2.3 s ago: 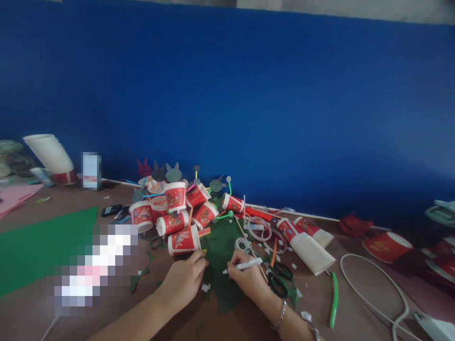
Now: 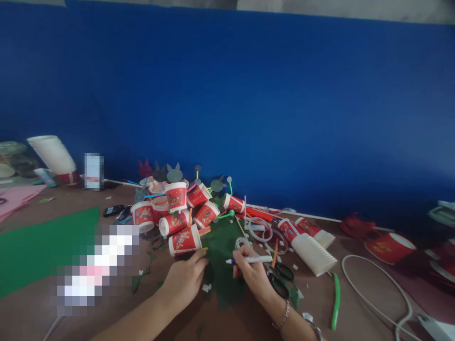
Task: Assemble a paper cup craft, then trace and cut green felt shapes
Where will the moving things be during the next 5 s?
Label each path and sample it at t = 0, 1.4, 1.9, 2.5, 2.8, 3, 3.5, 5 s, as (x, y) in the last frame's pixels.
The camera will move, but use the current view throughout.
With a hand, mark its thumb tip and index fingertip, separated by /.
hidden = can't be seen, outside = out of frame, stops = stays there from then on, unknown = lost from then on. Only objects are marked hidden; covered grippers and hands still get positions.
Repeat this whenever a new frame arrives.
white marker pen: (250, 260) (244, 269) stops
right hand: (234, 252)/(237, 266) (229, 266)/(235, 274) stops

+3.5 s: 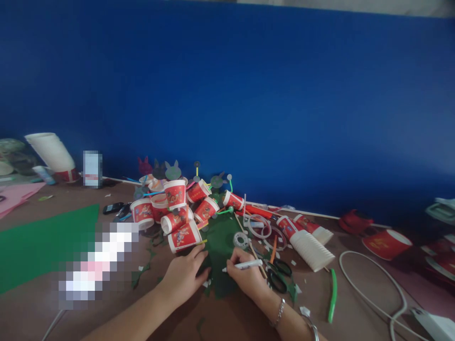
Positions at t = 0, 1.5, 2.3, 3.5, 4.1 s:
white marker pen: (243, 265) (242, 265) (242, 266) (250, 256) (248, 248)
dark green felt piece: (222, 253) (222, 253) (222, 253) (223, 261) (225, 262)
left hand: (205, 268)/(208, 255) (206, 268)/(208, 255) (206, 268)/(208, 255) (211, 276)/(214, 273) (205, 268)/(209, 267)
right hand: (230, 262)/(235, 269) (228, 263)/(233, 270) (228, 264)/(233, 270) (235, 256)/(240, 263) (232, 240)/(236, 252)

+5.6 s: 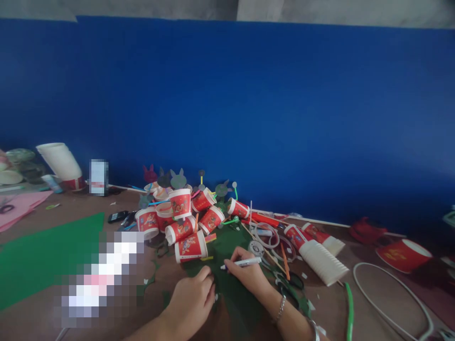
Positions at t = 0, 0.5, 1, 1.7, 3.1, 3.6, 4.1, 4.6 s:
right hand: (226, 261)/(233, 266) (225, 263)/(232, 268) (225, 263)/(231, 268) (228, 260)/(234, 266) (229, 264)/(234, 269) (225, 263)/(232, 268) (232, 250)/(235, 258) (231, 254)/(239, 262)

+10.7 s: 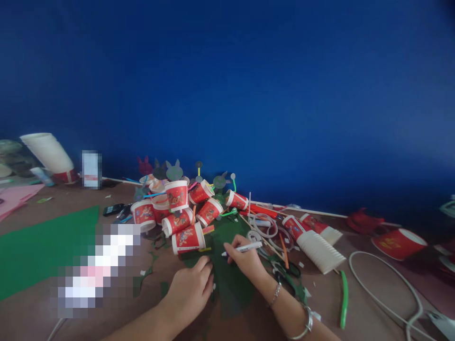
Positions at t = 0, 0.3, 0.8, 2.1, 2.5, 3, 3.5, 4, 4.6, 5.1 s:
right hand: (227, 245)/(234, 253) (227, 247)/(235, 254) (226, 250)/(233, 257) stops

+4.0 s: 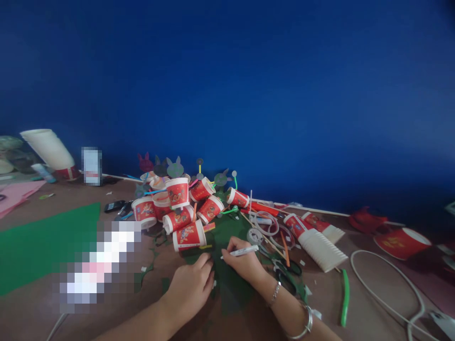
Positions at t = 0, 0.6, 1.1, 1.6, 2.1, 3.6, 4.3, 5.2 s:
white marker pen: (240, 252) (243, 249) (242, 251) (243, 250) (243, 250) (242, 249) (241, 250) (243, 241)
right hand: (224, 250)/(230, 257) (226, 248)/(233, 255) (226, 251)/(233, 256) (228, 250)/(234, 255) (228, 249)/(234, 255) (228, 249)/(233, 255) (225, 248)/(232, 255) (229, 238)/(234, 247)

